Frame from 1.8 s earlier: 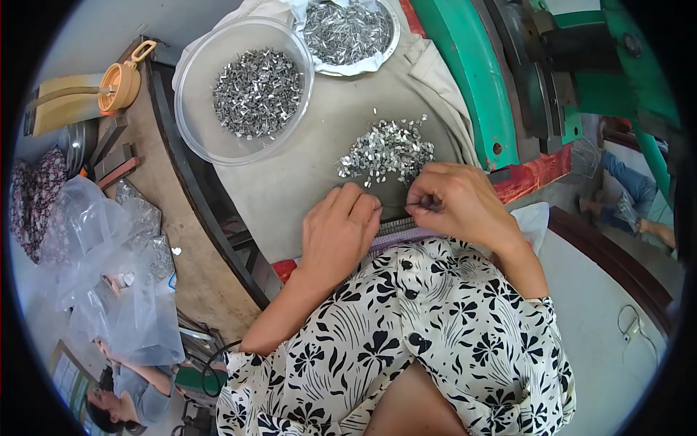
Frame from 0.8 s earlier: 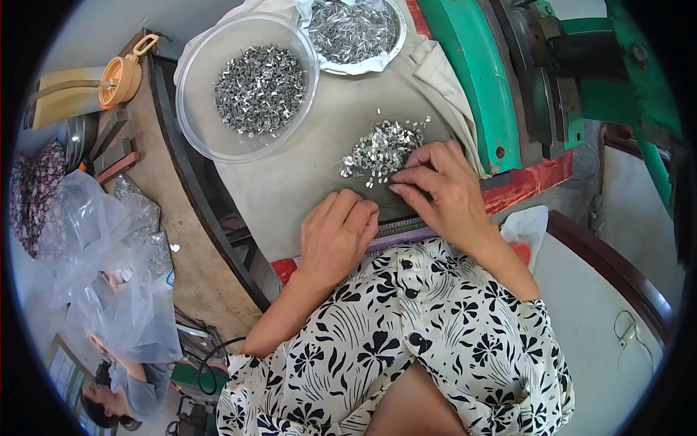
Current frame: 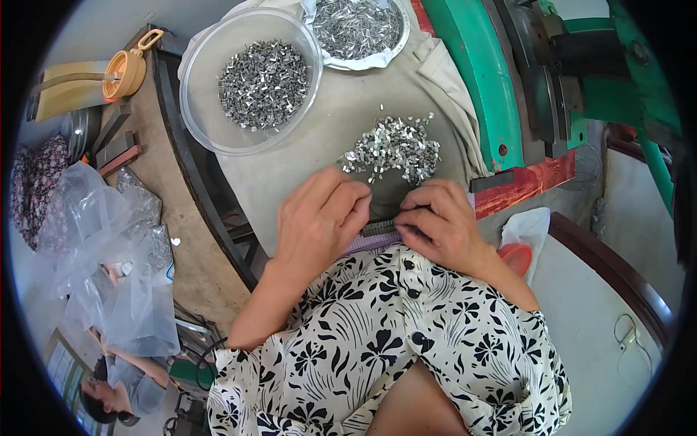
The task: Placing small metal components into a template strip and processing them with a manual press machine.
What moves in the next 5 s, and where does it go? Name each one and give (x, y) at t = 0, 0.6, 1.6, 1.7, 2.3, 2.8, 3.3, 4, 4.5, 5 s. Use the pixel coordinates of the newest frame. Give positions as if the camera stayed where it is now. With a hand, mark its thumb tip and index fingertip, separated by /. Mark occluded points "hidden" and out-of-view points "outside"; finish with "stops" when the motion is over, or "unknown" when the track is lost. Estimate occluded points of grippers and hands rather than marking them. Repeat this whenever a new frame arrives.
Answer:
left hand: (359, 201)/(359, 194) (389, 41)/(386, 40) (396, 254)/(397, 246) (419, 215)/(422, 206) (364, 192)/(361, 182) (365, 197)/(363, 190) (365, 237)/(366, 228) (374, 241)/(369, 222) (373, 239)/(370, 221) (345, 196)/(343, 185)
right hand: (403, 226)/(403, 218) (392, 235)/(391, 227) (407, 236)/(401, 222) (410, 236)/(405, 224) (405, 200)/(401, 191) (397, 185)/(396, 176) (398, 229)/(399, 220) (371, 189)/(377, 180) (406, 228)/(407, 216) (388, 190)/(385, 180)

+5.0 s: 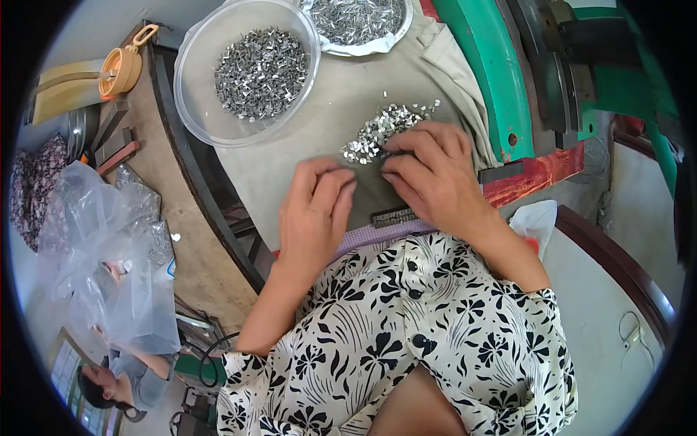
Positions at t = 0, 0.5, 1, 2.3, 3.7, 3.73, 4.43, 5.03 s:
dark metal template strip: (406, 214) (406, 214) (406, 214) (406, 214) (403, 214) (402, 214) (392, 217) (387, 219)
left hand: (348, 187)/(345, 175) (359, 190)/(356, 180) (349, 199)/(346, 192) (343, 201)/(340, 195) (380, 230)/(378, 217) (380, 230)/(378, 216) (372, 234)/(368, 216) (347, 206)/(342, 194)
right hand: (392, 180)/(389, 170) (423, 188)/(423, 178) (408, 183)/(409, 176) (420, 201)/(421, 191) (421, 223)/(417, 214) (423, 222)/(420, 212) (405, 222)/(404, 217) (402, 222)/(402, 216)

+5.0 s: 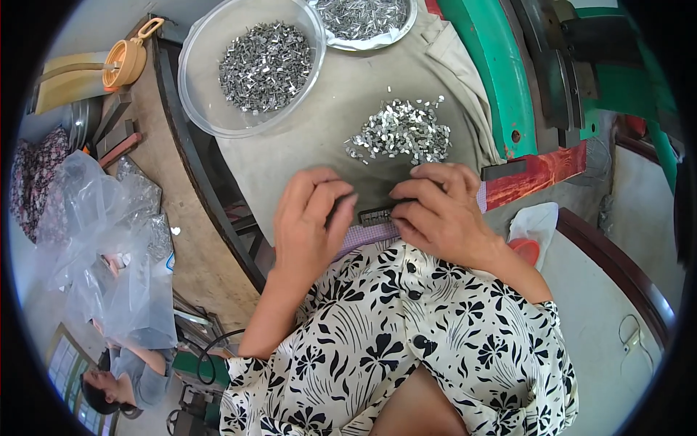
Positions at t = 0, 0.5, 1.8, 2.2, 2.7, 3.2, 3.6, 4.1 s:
dark metal template strip: (389, 215) (400, 213) (400, 213) (400, 213) (405, 210) (409, 205) (411, 208) (402, 222)
left hand: (349, 202)/(345, 189) (364, 186)/(362, 176) (354, 190)/(356, 180) (367, 196)/(363, 186) (386, 222)/(385, 213) (398, 223)/(396, 212) (401, 225)/(396, 208) (388, 237)/(385, 217)
right hand: (404, 219)/(405, 212) (416, 184)/(417, 177) (397, 164)/(399, 157) (397, 169)/(397, 161) (433, 190)/(436, 183) (422, 217)/(425, 211) (431, 208)/(430, 198) (431, 206)/(430, 194)

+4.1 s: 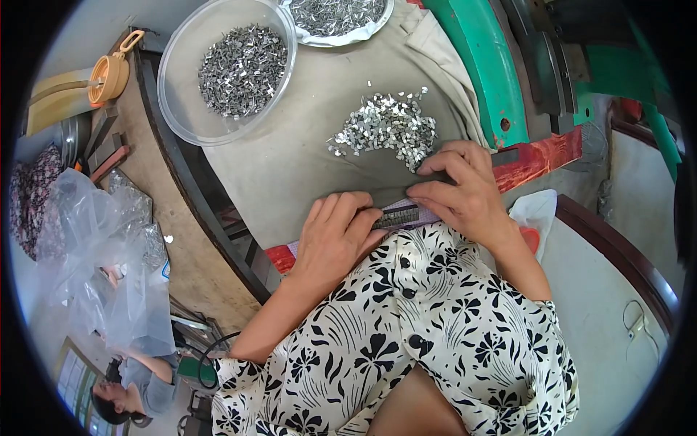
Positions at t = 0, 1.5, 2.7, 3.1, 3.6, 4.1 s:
dark metal template strip: (392, 218) (379, 219) stops
left hand: (379, 234)/(374, 214) (328, 180)/(325, 167) (341, 166)/(336, 161) (343, 169)/(336, 162) (329, 182)/(325, 172) (333, 173)/(331, 164)
right hand: (422, 200)/(420, 189) (399, 184)/(393, 174) (418, 220)/(421, 211) (414, 228)/(413, 220) (411, 216)/(409, 207) (363, 163)/(359, 155)

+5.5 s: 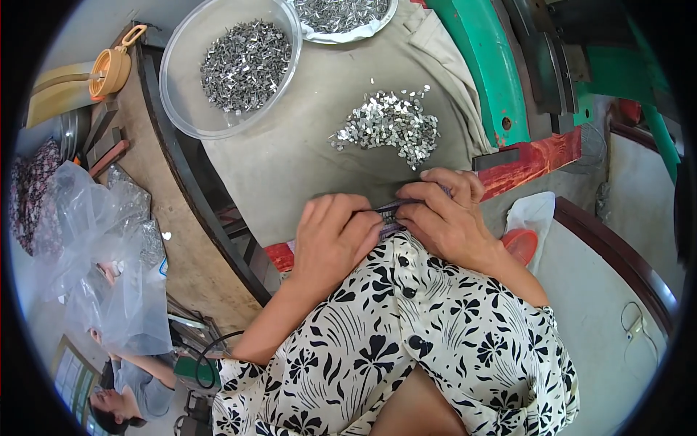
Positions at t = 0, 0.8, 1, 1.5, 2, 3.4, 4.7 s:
dark metal template strip: (389, 215) (384, 215) (377, 217) (378, 218) (387, 213) (383, 192) (389, 193)
left hand: (372, 227)/(372, 218) (376, 231)/(368, 215) (366, 236)/(357, 219) (364, 236)/(353, 218) (347, 232)/(348, 212) (346, 211)/(345, 198) (363, 203)/(363, 194)
right hand: (408, 223)/(407, 214) (407, 227)/(402, 218) (405, 229)/(399, 220) (424, 226)/(424, 214) (431, 216)/(432, 197) (421, 209)/(421, 189) (412, 211)/(405, 204)

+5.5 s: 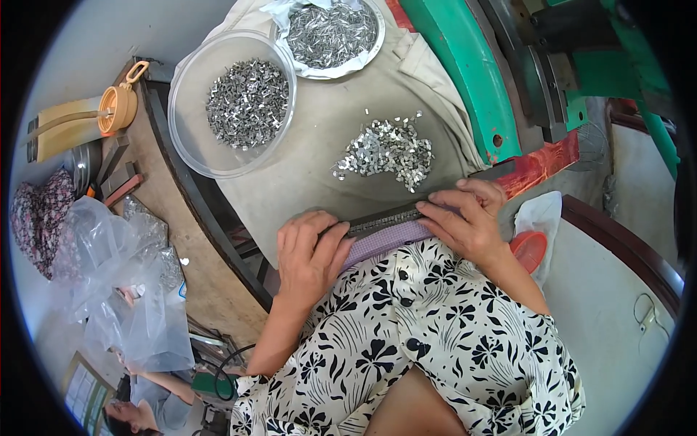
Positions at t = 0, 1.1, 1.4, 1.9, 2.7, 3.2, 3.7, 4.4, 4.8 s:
right hand: (424, 223)/(421, 208) (343, 53)/(343, 42) (324, 47)/(326, 38) (318, 45)/(312, 42) (321, 45)/(317, 39) (314, 51)/(306, 50) (311, 44)/(313, 42) (322, 35)/(323, 30) (329, 43)/(327, 37)

